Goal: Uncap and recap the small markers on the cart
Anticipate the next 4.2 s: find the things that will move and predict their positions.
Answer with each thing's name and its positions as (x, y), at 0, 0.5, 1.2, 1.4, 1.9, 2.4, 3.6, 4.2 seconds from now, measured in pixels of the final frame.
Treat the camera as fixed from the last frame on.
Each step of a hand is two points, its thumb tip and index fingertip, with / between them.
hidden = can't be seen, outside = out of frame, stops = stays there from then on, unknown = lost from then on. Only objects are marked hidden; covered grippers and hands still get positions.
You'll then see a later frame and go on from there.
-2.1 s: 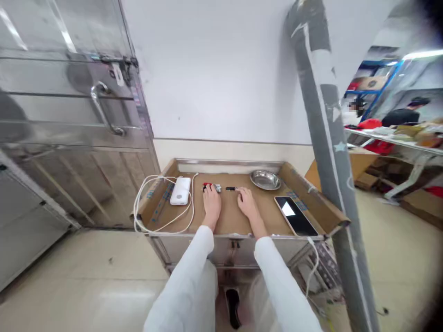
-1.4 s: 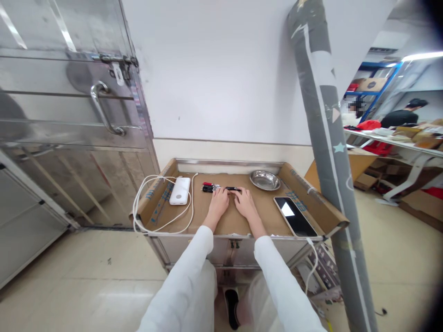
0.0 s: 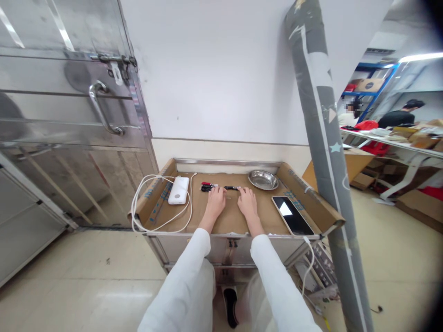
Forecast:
left hand: (221, 196)/(225, 194) (226, 197)/(226, 197) (228, 196)/(228, 196) (227, 195)/(229, 195) (228, 195)/(233, 186) (234, 197)/(232, 195) (233, 195)/(235, 191) (233, 194)/(234, 191)
right hand: (243, 196)/(238, 189) (240, 195)/(239, 195) (232, 196)/(231, 195) (233, 196)/(231, 196) (238, 195)/(234, 193) (240, 193)/(236, 193) (243, 191)/(236, 188) (236, 194)/(235, 182)

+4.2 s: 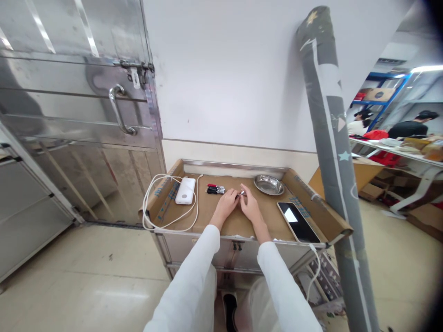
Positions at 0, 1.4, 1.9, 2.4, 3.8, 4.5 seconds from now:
black-capped marker: (239, 194) (225, 196) (225, 195) (225, 195) hidden hidden
left hand: (239, 197)/(240, 194) (232, 198)/(233, 199) (233, 198)/(232, 199) (232, 198)/(232, 199) (227, 195)/(226, 194) (224, 197)/(223, 193)
right hand: (242, 197)/(242, 185) (244, 201)/(239, 196) stops

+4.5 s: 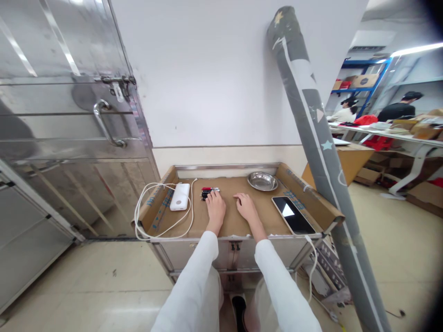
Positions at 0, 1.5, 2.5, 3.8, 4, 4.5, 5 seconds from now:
left hand: (218, 199)/(217, 195) (222, 200)/(220, 192) (223, 199)/(221, 193) (223, 199)/(222, 195) (223, 198)/(222, 195) (232, 200)/(231, 198) (230, 197)/(228, 195)

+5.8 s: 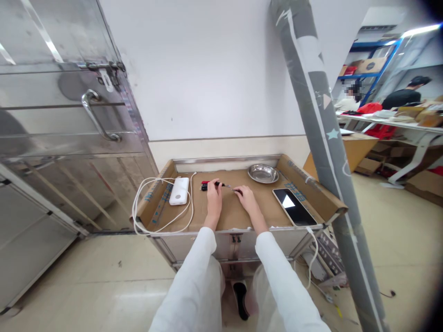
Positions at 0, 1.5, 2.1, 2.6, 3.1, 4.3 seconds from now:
black-capped marker: hidden (207, 190) (207, 190) (207, 190) (208, 189) (227, 187)
left hand: (220, 184)/(219, 181) (227, 191)/(225, 191) (215, 193)/(216, 188) (214, 191)/(214, 185) (214, 190)/(214, 185) (228, 188)/(225, 184)

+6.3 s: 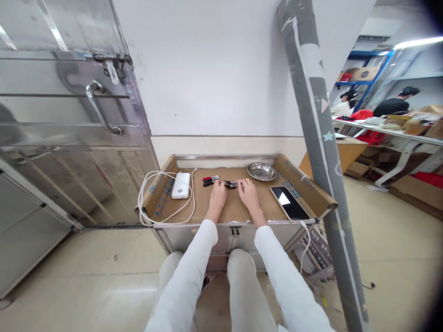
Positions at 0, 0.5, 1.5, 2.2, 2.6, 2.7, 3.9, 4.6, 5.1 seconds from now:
black-capped marker: (210, 184) (210, 184) (210, 184) (210, 184) (209, 184) (209, 184) (227, 181) (229, 182) (230, 186)
left hand: (224, 187)/(227, 185) (228, 191)/(232, 191) (224, 189)/(225, 188) (223, 185)/(224, 185) (215, 189)/(212, 182) (214, 188)/(212, 184) (224, 182)/(222, 177) (226, 185)/(226, 182) (228, 189)/(229, 188)
right hand: (240, 183)/(236, 183) (259, 202)/(257, 200) (236, 188)/(232, 188) (239, 188)/(235, 187) (233, 191)/(226, 189) (233, 191)/(227, 188) (235, 188)/(232, 183) (241, 184)/(238, 183) (237, 187)/(233, 184)

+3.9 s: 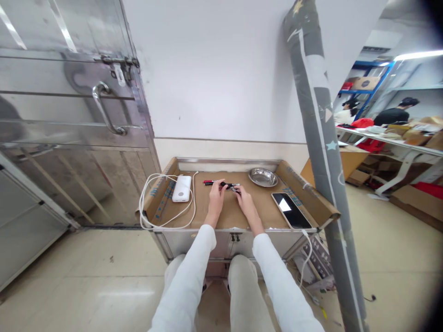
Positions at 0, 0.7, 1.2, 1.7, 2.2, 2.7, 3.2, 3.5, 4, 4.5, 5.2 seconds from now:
left hand: (225, 186)/(224, 181) (228, 189)/(228, 186) (229, 194)/(231, 192) (229, 195)/(232, 193) (227, 196)/(227, 196) (226, 196)/(226, 196) (226, 196)/(227, 194) (224, 195)/(226, 194) (220, 193)/(217, 182) (214, 190)/(212, 181) (209, 189)/(209, 186)
right hand: (237, 193)/(233, 188) (243, 189)/(239, 188) (238, 191)/(234, 189) (235, 194)/(230, 191) (237, 195)/(230, 193) (240, 195)/(235, 197) (240, 194)/(235, 195) (241, 193)/(236, 194) (236, 195)/(230, 196) (240, 194)/(234, 190) (241, 195)/(236, 187)

